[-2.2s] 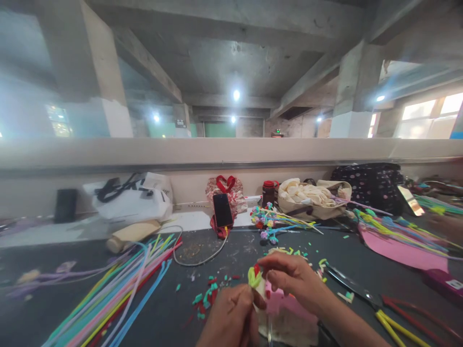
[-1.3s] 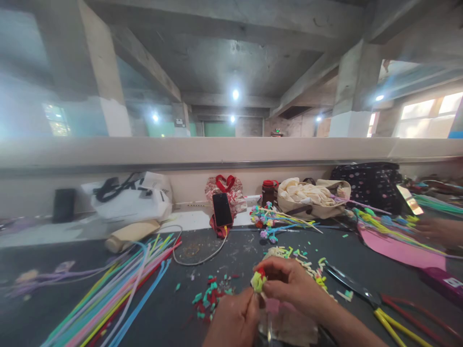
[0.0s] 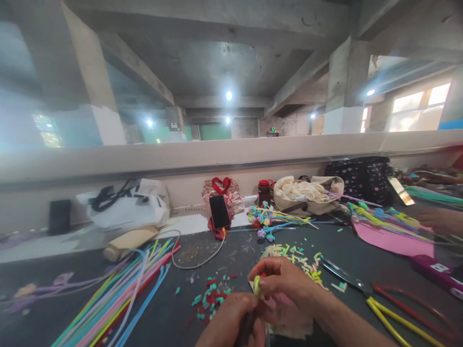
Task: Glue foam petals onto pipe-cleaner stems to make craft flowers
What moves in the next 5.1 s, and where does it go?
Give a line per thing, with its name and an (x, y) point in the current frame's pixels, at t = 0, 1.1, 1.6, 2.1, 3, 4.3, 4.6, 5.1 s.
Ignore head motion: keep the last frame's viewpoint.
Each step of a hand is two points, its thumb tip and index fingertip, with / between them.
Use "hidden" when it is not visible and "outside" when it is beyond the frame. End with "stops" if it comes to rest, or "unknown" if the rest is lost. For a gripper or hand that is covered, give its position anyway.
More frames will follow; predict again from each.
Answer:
yellow and red flower on blue pipe-cleaner stem: (256, 285) (254, 281) (249, 271) (256, 275) (247, 270) (253, 271) (254, 269) (251, 279)
left hand: (259, 300)/(271, 326) (257, 294)/(253, 297) (253, 279)/(252, 293) (257, 291)/(253, 291) (247, 281)/(246, 296) (252, 283)/(251, 296) (254, 284)/(255, 298) (258, 288)/(250, 284)
right hand: (260, 290)/(253, 280) (257, 270)/(253, 275) (256, 291)/(250, 276) (255, 289)/(253, 278) (252, 295)/(248, 284) (248, 284)/(247, 287) (249, 285)/(248, 288) (253, 297)/(254, 297)

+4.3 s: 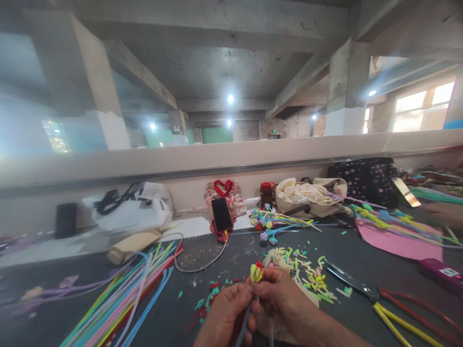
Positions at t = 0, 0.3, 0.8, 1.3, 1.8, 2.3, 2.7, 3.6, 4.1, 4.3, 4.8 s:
yellow and red flower on blue pipe-cleaner stem: (256, 275) (257, 273) (254, 283) (243, 276) (248, 277) (252, 269) (248, 270) (256, 285) (256, 287) (255, 291) (251, 279)
left hand: (255, 287)/(255, 301) (257, 288)/(258, 303) (261, 292)/(253, 288) (250, 282)/(243, 276) (258, 287)/(247, 271) (251, 282)/(252, 287) (251, 283)/(253, 300) (260, 298)/(254, 304) (263, 299)/(261, 322) (263, 299)/(262, 310) (255, 290)/(248, 303)
right hand: (251, 288)/(250, 291) (252, 289)/(251, 292) (256, 301)/(257, 301) (249, 293)/(249, 296) (258, 288)/(256, 294) (253, 282)/(254, 286) (250, 289)/(249, 284) (259, 284)/(254, 280) (257, 289)/(251, 282) (257, 294)/(248, 285) (274, 248)/(270, 250)

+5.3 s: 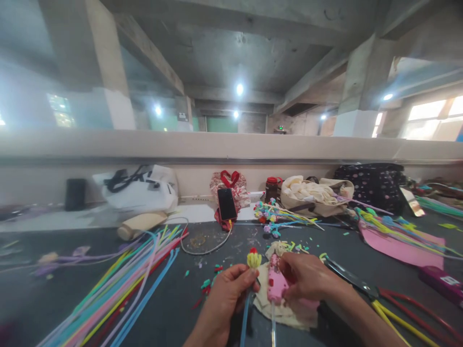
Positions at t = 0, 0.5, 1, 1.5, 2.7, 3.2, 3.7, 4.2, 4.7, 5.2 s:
yellow and red flower on blue pipe-cleaner stem: (254, 260) (260, 265) (262, 266) (236, 247) (234, 246) (235, 246) (237, 245) (242, 246) (251, 249) (251, 248)
pink hot glue gun: (281, 287) (285, 271) (313, 229) (285, 248) (277, 249) (276, 249) (287, 242) (276, 289) (282, 296) (282, 296)
left hand: (257, 268)/(254, 282) (267, 271)/(264, 281) (268, 273)/(263, 283) (243, 255)/(244, 258) (242, 255)/(240, 264) (243, 257)/(242, 265) (243, 258)/(242, 259) (248, 260)/(246, 270) (253, 267)/(249, 267) (253, 268)/(250, 268)
right hand: (290, 295)/(287, 277) (293, 278)/(288, 264) (312, 231)/(303, 229) (288, 249)/(278, 252) (281, 259)/(279, 274) (281, 260)/(279, 274) (288, 256)/(282, 256) (292, 294)/(283, 279) (330, 247)/(321, 248) (328, 260)/(323, 262)

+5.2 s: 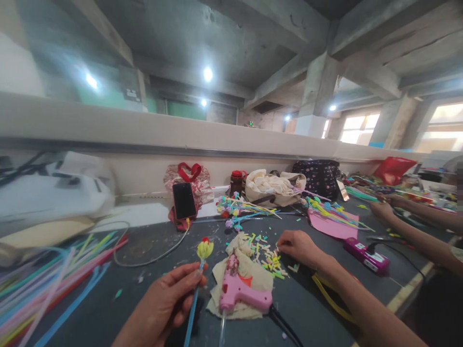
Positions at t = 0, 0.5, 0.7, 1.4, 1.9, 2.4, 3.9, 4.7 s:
yellow and red flower on blue pipe-cleaner stem: (205, 251) (205, 251) (206, 252) (204, 255) (207, 258) (211, 262) (196, 256) (200, 262)
small yellow petal piece: hidden hidden (275, 255) (220, 273) (213, 270) (215, 273) (207, 271) (207, 281)
left hand: (205, 273)/(203, 273) (206, 273)/(203, 271) (208, 273)/(205, 275) (204, 266)/(206, 288) (208, 272)/(210, 279) (213, 280)/(217, 284) (203, 268)/(200, 288) (208, 273)/(201, 297)
right hand: (283, 247)/(279, 250) (283, 259)/(278, 263) (282, 255)/(278, 258) (226, 269)/(221, 276) (219, 270)/(215, 273) (225, 273)/(218, 275) (214, 263)/(211, 273) (211, 280)/(210, 286)

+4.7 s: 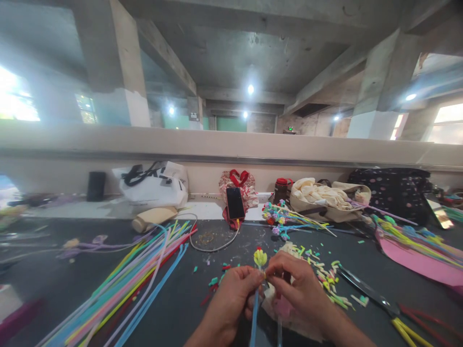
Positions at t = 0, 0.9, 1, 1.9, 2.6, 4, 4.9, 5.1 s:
yellow and red flower on blue pipe-cleaner stem: (260, 258) (270, 273) (270, 273) (270, 274) (260, 250) stops
small yellow petal piece: (265, 278) (272, 271) (272, 271) hidden hidden hidden hidden hidden
left hand: (268, 270)/(262, 290) (271, 287)/(269, 297) (270, 288)/(268, 298) (266, 290)/(266, 303) (261, 265)/(260, 276) (255, 258)/(255, 260) (265, 267)/(259, 269) (267, 269)/(260, 270)
right hand: (269, 278)/(268, 283) (277, 274)/(276, 281) (276, 274)/(275, 282) (276, 274)/(275, 283) (280, 260)/(272, 259) (260, 289)/(269, 301) (322, 233)/(316, 235) (341, 243)/(351, 258)

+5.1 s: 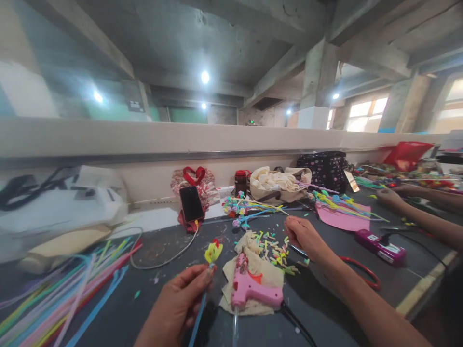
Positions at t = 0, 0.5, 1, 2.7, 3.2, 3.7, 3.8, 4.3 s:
pink hot glue gun: (250, 288) (250, 288) (245, 285) hidden hidden hidden (260, 276) (254, 287)
left hand: (216, 270)/(213, 273) (220, 273)/(215, 277) (224, 272)/(222, 280) (218, 267)/(218, 285) (219, 269)/(219, 285) (217, 267)/(216, 281) (218, 271)/(212, 283) (223, 275)/(213, 290)
right hand: (287, 222)/(294, 234) (281, 241)/(285, 249) (254, 304)/(256, 283) unknown

